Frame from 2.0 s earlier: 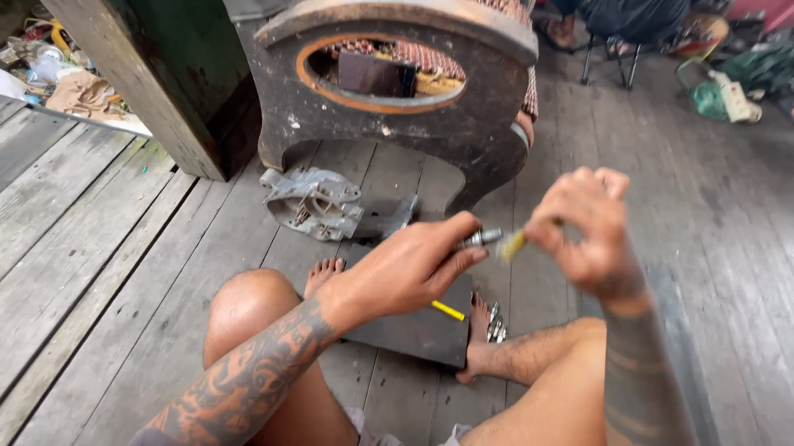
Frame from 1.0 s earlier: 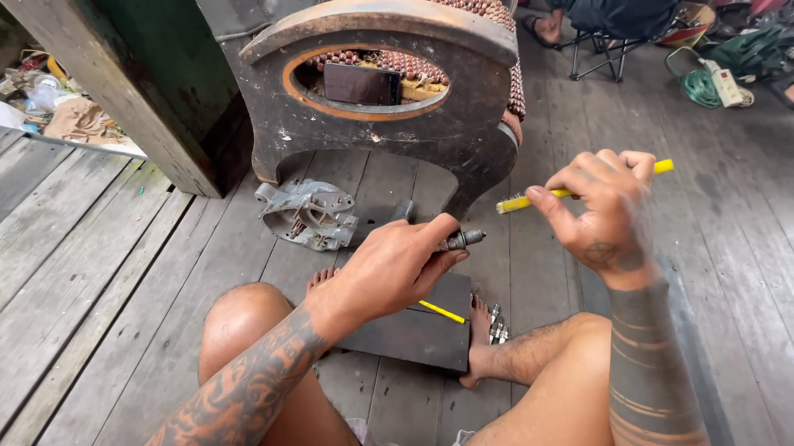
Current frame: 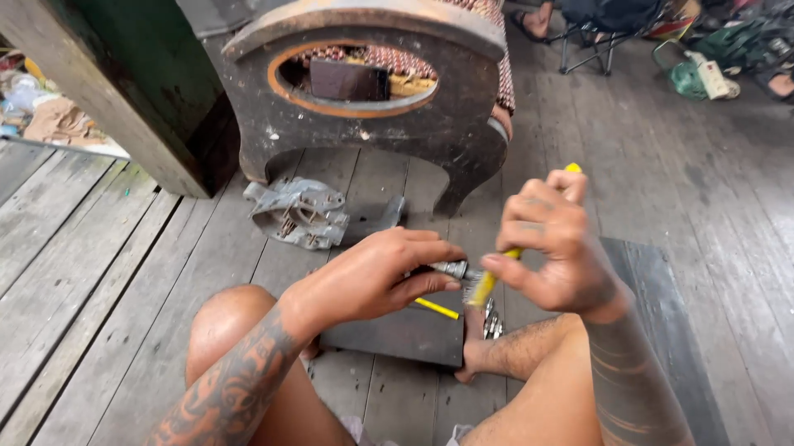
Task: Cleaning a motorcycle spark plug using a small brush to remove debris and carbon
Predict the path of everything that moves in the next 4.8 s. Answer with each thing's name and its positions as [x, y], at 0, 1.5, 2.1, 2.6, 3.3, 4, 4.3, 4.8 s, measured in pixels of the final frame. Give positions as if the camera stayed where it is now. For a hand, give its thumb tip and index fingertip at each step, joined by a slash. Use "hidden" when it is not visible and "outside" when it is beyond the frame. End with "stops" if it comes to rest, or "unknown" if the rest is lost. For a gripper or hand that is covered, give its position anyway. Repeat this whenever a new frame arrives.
metal spark plug: [452, 268] [457, 267] [458, 249] stops
yellow-handled wire brush: [516, 250] [534, 238] [547, 225] [559, 232] [574, 194] [532, 227] [537, 239] [556, 199]
left hand: [450, 290]/[459, 262] [451, 289]/[464, 261] [452, 267]/[458, 251] [452, 259]/[443, 279] [449, 255]/[441, 281] [450, 262]/[456, 259] [448, 264]/[447, 277] [439, 255]/[438, 277]
right hand: [485, 260]/[510, 264] [500, 240]/[525, 252] [509, 219]/[541, 237] [515, 229]/[537, 243] [524, 186]/[553, 206] [538, 196]/[531, 231] [541, 216]/[539, 241] [539, 180]/[551, 214]

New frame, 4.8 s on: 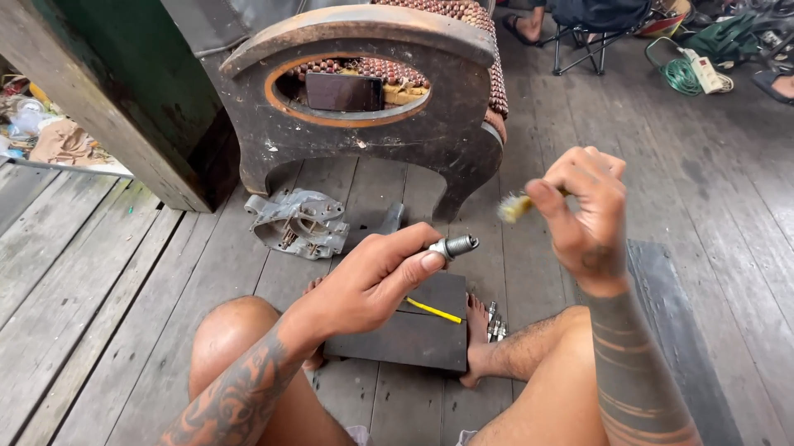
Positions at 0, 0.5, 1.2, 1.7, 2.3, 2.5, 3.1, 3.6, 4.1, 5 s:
yellow-handled wire brush: [546, 196] [520, 240] [555, 195] [526, 214] [538, 211] [538, 243] [533, 246] [554, 192] [536, 212] [528, 209]
left hand: [433, 254]/[433, 276] [442, 257]/[434, 282] [440, 259]/[423, 289] [443, 257]/[421, 286] [440, 252]/[424, 282] [442, 258]/[419, 288] [440, 259]/[412, 290] [439, 257]/[420, 288] [439, 252]/[420, 283] [439, 263]/[443, 246]
right hand: [528, 178]/[543, 211] [510, 224]/[518, 241] [520, 185]/[536, 212] [504, 207]/[520, 223] [490, 215]/[521, 225] [500, 256]/[519, 256] [505, 256]/[517, 256] [522, 182]/[540, 209] [507, 210]/[524, 226] [502, 206]/[515, 219]

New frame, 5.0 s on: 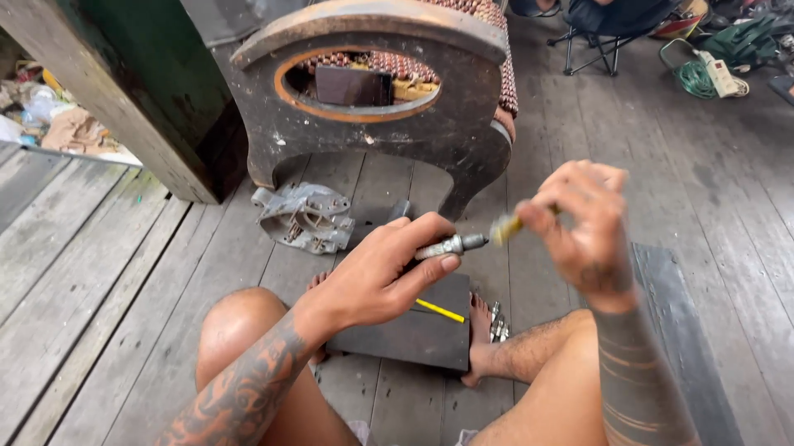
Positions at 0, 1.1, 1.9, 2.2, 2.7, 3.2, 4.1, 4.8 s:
metal spark plug: [452, 245] [476, 274] [463, 269] [462, 264] [466, 269] [482, 280] [482, 285] [450, 253]
yellow-handled wire brush: [540, 213] [527, 252] [555, 219] [568, 243] [578, 204] [562, 212] [572, 221] [538, 237]
left hand: [448, 265]/[452, 248] [443, 264]/[458, 261] [453, 284]/[466, 247] [453, 281]/[468, 246] [449, 285]/[465, 257] [446, 294]/[476, 264] [444, 300]/[478, 276] [429, 249]/[428, 285]
right hand: [513, 209]/[525, 223] [518, 243]/[528, 256] [506, 205]/[538, 236] [533, 230]/[556, 260] [540, 186]/[563, 218] [524, 197]/[544, 221] [540, 208]/[561, 234] [510, 269]/[528, 236]

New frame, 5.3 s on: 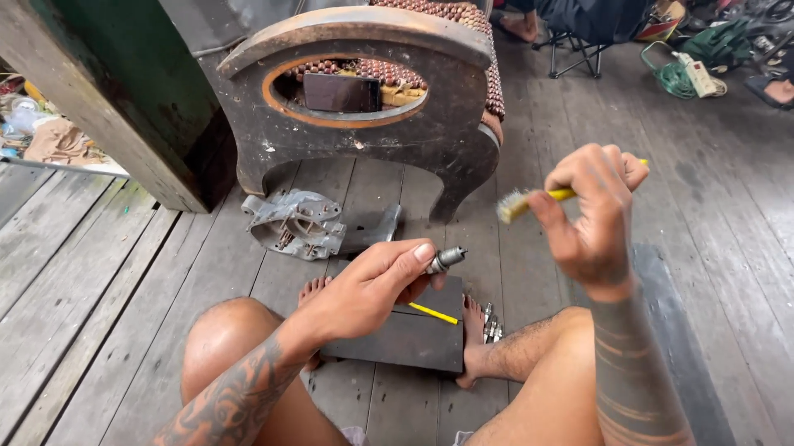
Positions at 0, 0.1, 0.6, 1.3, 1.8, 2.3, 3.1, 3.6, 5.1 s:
metal spark plug: [443, 260] [443, 264] [442, 257] [438, 253] [434, 232] [431, 234] [417, 220] [418, 218] [423, 217]
yellow-handled wire brush: [563, 193] [531, 241] [541, 202] [506, 247] [538, 201] [523, 227] [526, 195] [482, 215] [487, 216]
left hand: [422, 244]/[427, 295] [424, 249]/[425, 298] [428, 255]/[417, 288] [422, 252]/[415, 288] [415, 232]/[433, 263] [422, 250]/[429, 265] [417, 233]/[427, 242] [413, 232]/[434, 246] [408, 219]/[431, 268]
right hand: [521, 195]/[550, 200] [488, 256]/[520, 245] [501, 201]/[527, 212] [458, 257]/[492, 254] [484, 198]/[519, 202] [481, 230]/[502, 229] [486, 185]/[506, 197] [453, 216]/[465, 218] [454, 218]/[468, 223]

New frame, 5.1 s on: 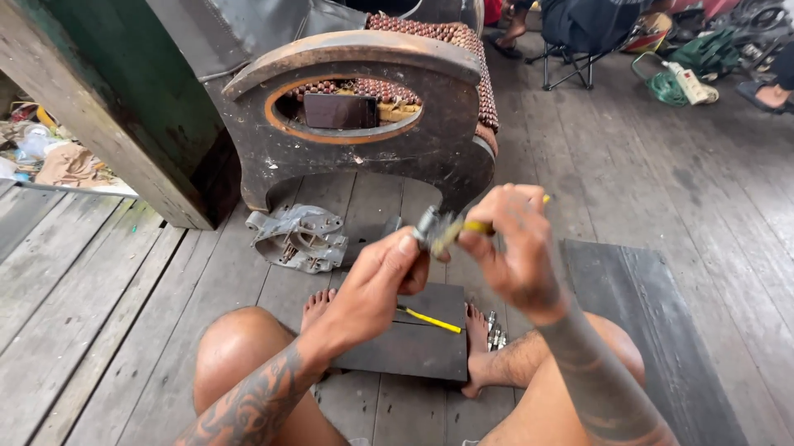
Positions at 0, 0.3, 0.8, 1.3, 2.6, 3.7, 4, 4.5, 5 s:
metal spark plug: [423, 229] [421, 229] [417, 233] [412, 226] [430, 247] [432, 250] [433, 251] [434, 253] [446, 275]
yellow-handled wire brush: [483, 227] [481, 224] [496, 224] [491, 220] [509, 242] [531, 227] [516, 238] [544, 212] [512, 248]
left hand: [409, 231]/[432, 278] [400, 231]/[433, 275] [398, 230]/[401, 303] [399, 235]/[425, 264] [424, 262]/[428, 277] [427, 260]/[420, 289] [427, 261]/[420, 289] [429, 264]/[420, 287] [440, 285]/[419, 305]
right hand: [451, 229]/[466, 234] [454, 230]/[469, 231] [467, 231]/[476, 231] [453, 225]/[475, 226] [491, 241]/[496, 250] [506, 227]/[522, 225] [497, 245]/[509, 242] [507, 215]/[527, 222] [479, 254]/[503, 258]

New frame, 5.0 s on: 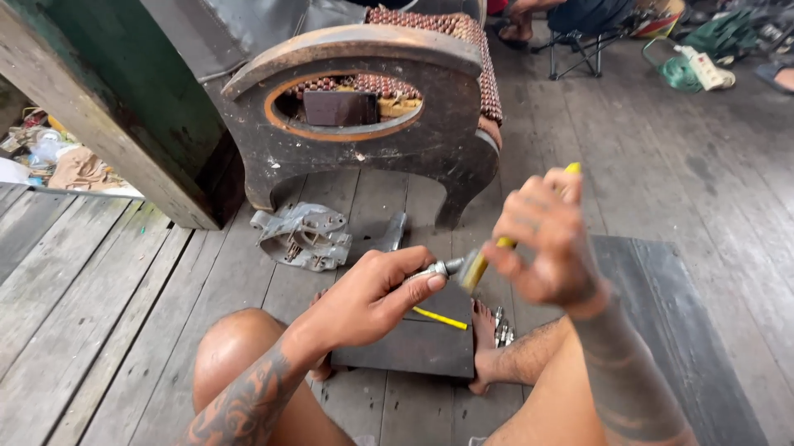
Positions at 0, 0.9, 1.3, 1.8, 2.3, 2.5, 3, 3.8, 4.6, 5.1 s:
metal spark plug: [442, 269] [440, 273] [434, 276] [429, 272] [427, 256] [422, 260] [418, 256] [423, 253] [417, 260] [411, 263]
yellow-handled wire brush: [509, 240] [529, 221] [538, 228] [519, 213] [479, 244] [491, 242] [487, 222] [474, 233] [473, 246] [479, 248]
left hand: [436, 280]/[415, 300] [431, 283]/[413, 306] [428, 292]/[417, 304] [431, 287]/[435, 276] [422, 270]/[421, 259] [424, 275]/[420, 261] [420, 270]/[420, 255] [426, 269]/[420, 257] [420, 275]/[421, 259] [415, 281]/[413, 261]
right hand: [474, 247]/[500, 250] [488, 230]/[516, 230] [505, 232]/[523, 243] [491, 202]/[506, 231] [475, 223]/[486, 256] [490, 222]/[497, 250] [492, 208]/[493, 237] [473, 216]/[482, 247] [470, 228]/[486, 252] [479, 235]/[488, 254]

